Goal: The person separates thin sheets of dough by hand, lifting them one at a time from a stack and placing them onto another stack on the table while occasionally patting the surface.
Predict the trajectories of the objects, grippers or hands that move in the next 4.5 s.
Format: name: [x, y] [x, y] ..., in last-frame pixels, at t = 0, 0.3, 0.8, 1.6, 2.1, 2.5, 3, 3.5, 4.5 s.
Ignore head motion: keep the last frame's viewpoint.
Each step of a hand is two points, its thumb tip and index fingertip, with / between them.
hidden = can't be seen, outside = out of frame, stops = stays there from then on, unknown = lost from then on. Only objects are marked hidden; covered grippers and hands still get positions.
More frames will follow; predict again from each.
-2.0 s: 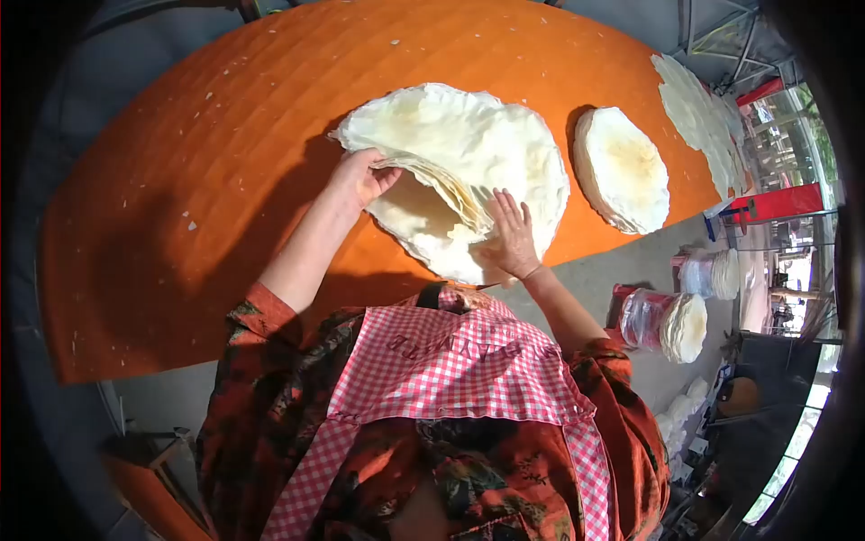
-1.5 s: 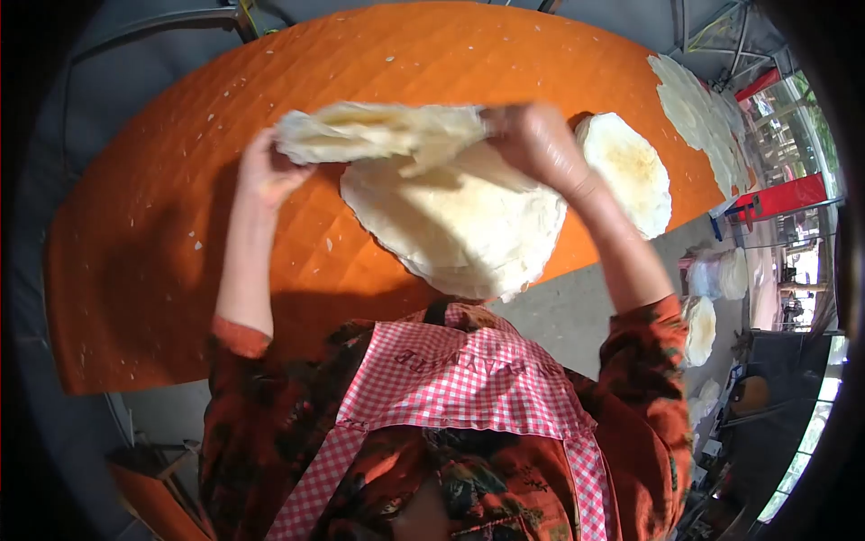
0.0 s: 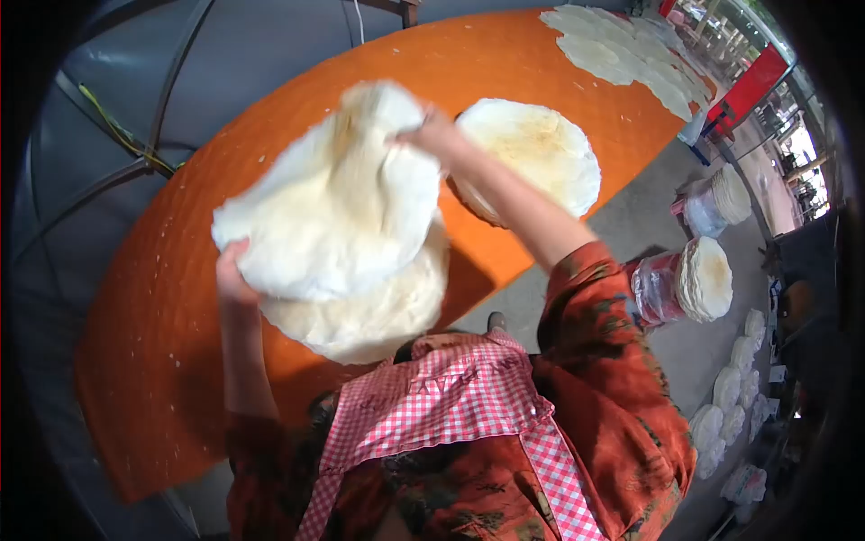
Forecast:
bunch of thin round dough sheets: [331, 210] [518, 110] [540, 154] [533, 158] [525, 149] [516, 146] [514, 149] [518, 149] [522, 147]
left hand: [247, 239]/[259, 214] [449, 143]/[442, 131] [509, 186]/[503, 182] [492, 182]/[487, 182] [469, 173]/[476, 175] [478, 182]/[478, 174] [467, 182]/[475, 180] [488, 189]/[483, 181] [495, 188]/[485, 180]
right hand: [392, 140]/[391, 115] [586, 67]/[583, 62] [587, 141]/[581, 134] [604, 149]/[608, 157] [525, 156]/[528, 144] [482, 184]/[492, 172] [479, 187]/[485, 174] [492, 181]/[487, 159] [542, 102]/[533, 103]

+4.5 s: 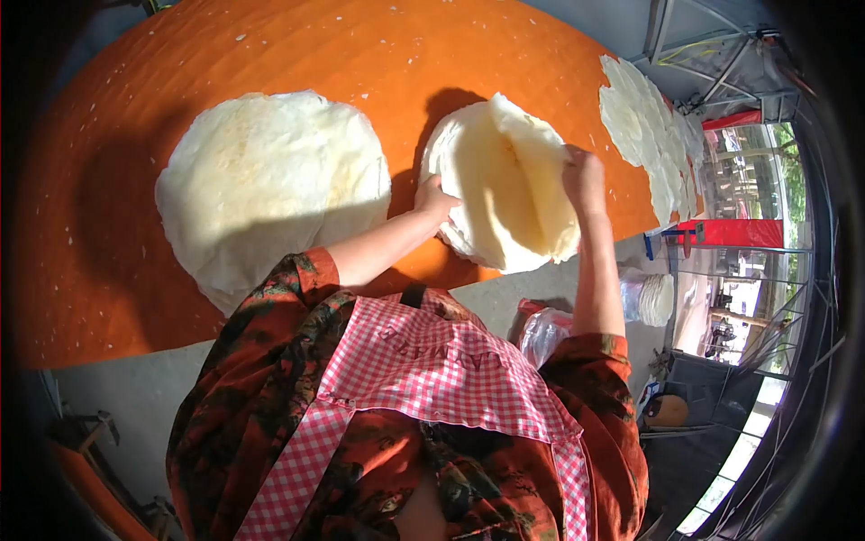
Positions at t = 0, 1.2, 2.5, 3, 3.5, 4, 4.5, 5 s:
bunch of thin round dough sheets: [514, 183] [516, 182] [536, 195] [492, 196] [491, 192] [499, 184] stops
left hand: [460, 203]/[454, 188] [457, 193]/[457, 181] [505, 174]/[526, 149] [485, 153]/[489, 124] [484, 149]/[486, 119] [409, 194]/[417, 165] [178, 280]/[169, 264] [182, 273]/[177, 269]
right hand: [565, 158]/[555, 151] [459, 220]/[469, 202] [570, 190]/[585, 169] [531, 150]/[539, 136] [539, 210]/[552, 192] [499, 237]/[520, 217] [485, 234]/[514, 228] [356, 264]/[363, 244]

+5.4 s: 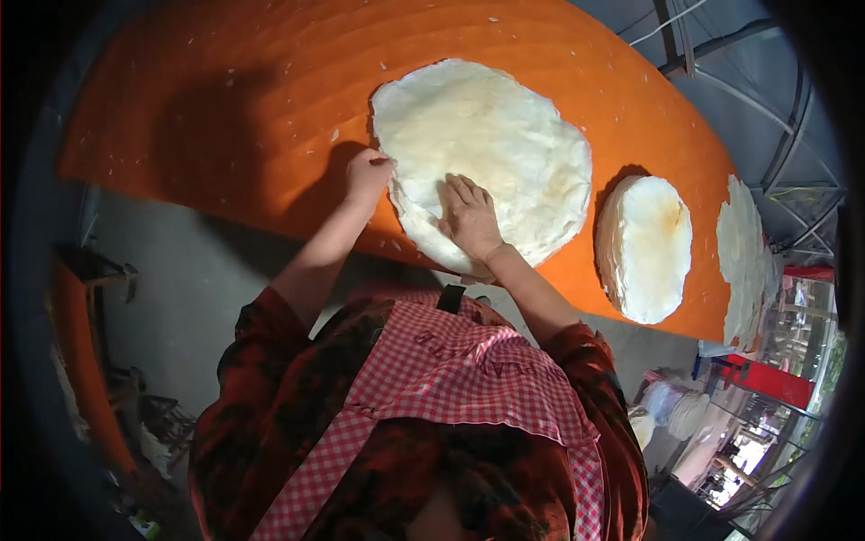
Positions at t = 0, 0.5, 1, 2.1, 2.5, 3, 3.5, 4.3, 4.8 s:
bunch of thin round dough sheets: [482, 160] [481, 155] [616, 30] [539, 59] [530, 128] [515, 151] [511, 156] [639, 77] [509, 149]
left hand: [394, 160]/[390, 162] [406, 157]/[385, 139] [403, 160]/[394, 153] [384, 146]/[383, 145] [436, 186]/[426, 174] [439, 174]/[427, 164] [445, 169]/[436, 163] [425, 159]/[412, 138] [414, 148]/[408, 143]
right hand: [443, 214]/[449, 187] [429, 175]/[434, 153] [675, 12]/[673, 14] [594, 48]/[598, 46] [512, 186]/[510, 181] [493, 207]/[489, 201] [507, 168]/[503, 163] [665, 51]/[663, 52] [496, 172]/[491, 165]

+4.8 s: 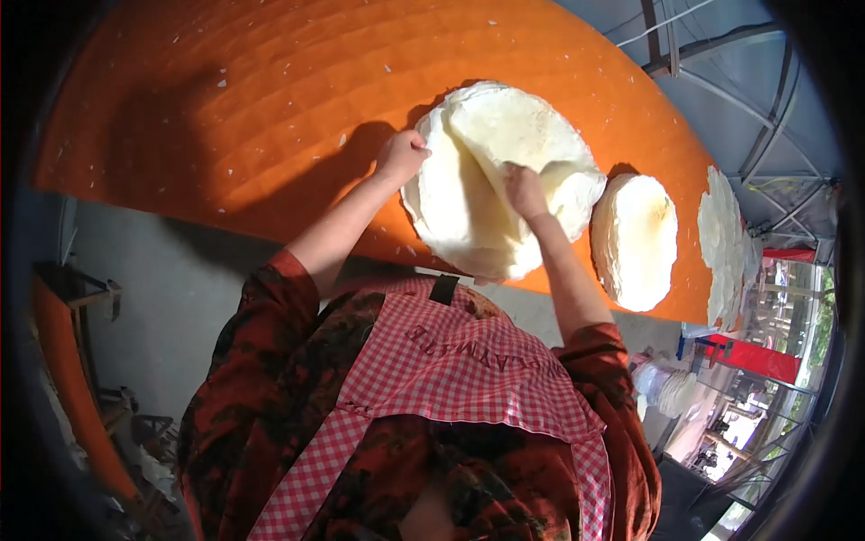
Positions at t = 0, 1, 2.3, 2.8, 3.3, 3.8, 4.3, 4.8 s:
bunch of thin round dough sheets: [520, 156] [517, 169] [519, 151] [513, 159] [515, 161] [573, 152] [516, 159] [506, 160]
left hand: [427, 155]/[420, 149] [442, 183]/[432, 172] [443, 155]/[444, 156] [444, 157]/[442, 149] [455, 152]/[458, 152] [441, 160]/[443, 145] [433, 171]/[440, 153] [433, 166]/[439, 157]
right hand: [508, 178]/[503, 171] [481, 193]/[471, 177] [485, 184]/[484, 179] [440, 169]/[471, 155] [452, 158]/[473, 157] [600, 125]/[602, 126] [472, 174]/[474, 179] [438, 161]/[463, 156]

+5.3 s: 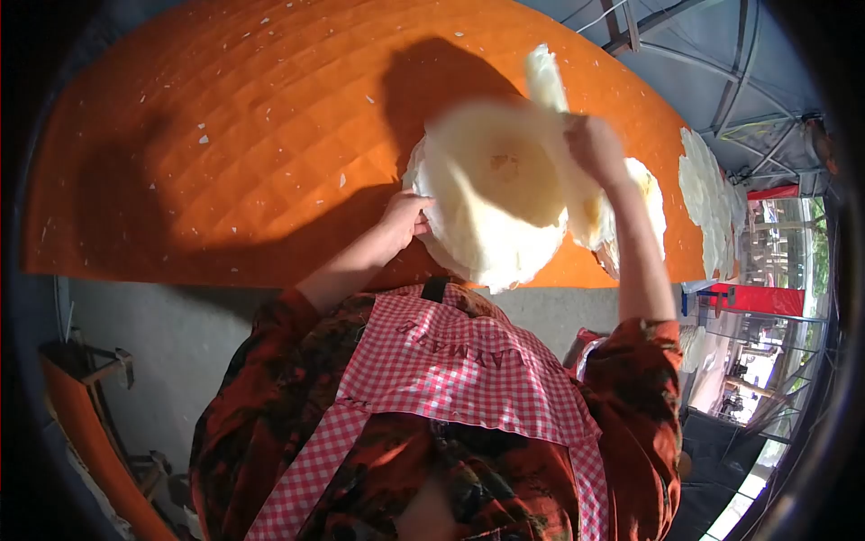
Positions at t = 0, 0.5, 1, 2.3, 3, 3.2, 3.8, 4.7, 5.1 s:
bunch of thin round dough sheets: [565, 146] [493, 181] [545, 163] [572, 142] [570, 108] [515, 163] [510, 170] [636, 88] [531, 150]
left hand: [431, 200]/[435, 192] [428, 204]/[435, 195] [448, 225]/[448, 207] [420, 205]/[411, 198] [448, 182]/[448, 182] [443, 179]/[447, 179] [456, 191]/[446, 185] [472, 235]/[482, 206] [443, 198]/[429, 179]
right hand: [568, 138]/[566, 140] [451, 218]/[458, 207] [580, 142]/[580, 136] [592, 133]/[586, 123] [580, 140]/[576, 133] [481, 189]/[484, 185] [466, 196]/[482, 185] [693, 70]/[686, 63] [508, 190]/[511, 183]

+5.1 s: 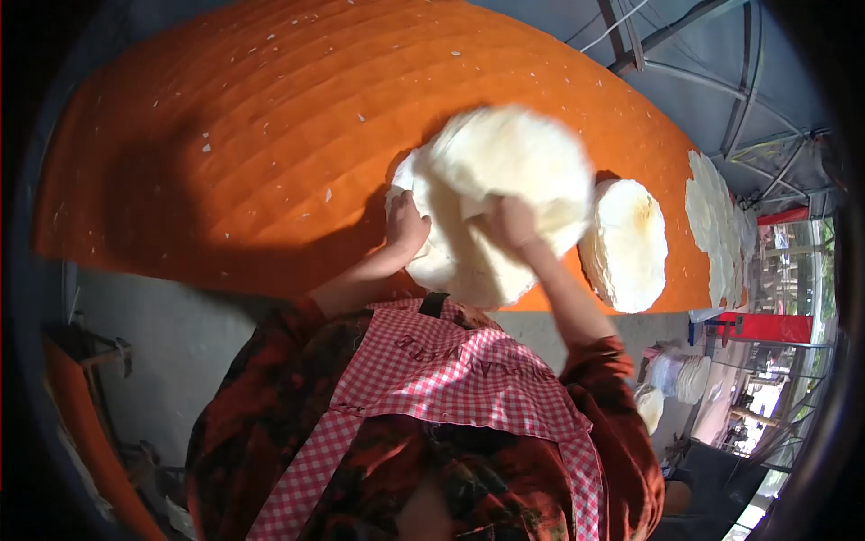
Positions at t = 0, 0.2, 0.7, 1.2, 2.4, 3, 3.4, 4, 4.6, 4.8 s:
bunch of thin round dough sheets: [514, 169] [510, 178] [592, 203] [515, 173] [498, 209] [494, 210] [502, 218] [547, 124] [476, 191] [473, 201]
left hand: [424, 217]/[412, 197] [422, 217]/[413, 203] [510, 208]/[518, 203] [430, 166]/[467, 174] [434, 198]/[422, 180] [419, 186]/[420, 184] [462, 193]/[452, 177] [427, 173]/[449, 170] [415, 209]/[414, 204] [419, 217]/[422, 210]
right hand: [488, 210]/[493, 203] [522, 184]/[525, 176] [656, 191]/[658, 167] [551, 251]/[537, 227] [444, 236]/[470, 216] [428, 220]/[439, 212] [445, 229]/[465, 209] [660, 126]/[655, 108] [540, 226]/[543, 222] [541, 237]/[559, 226]

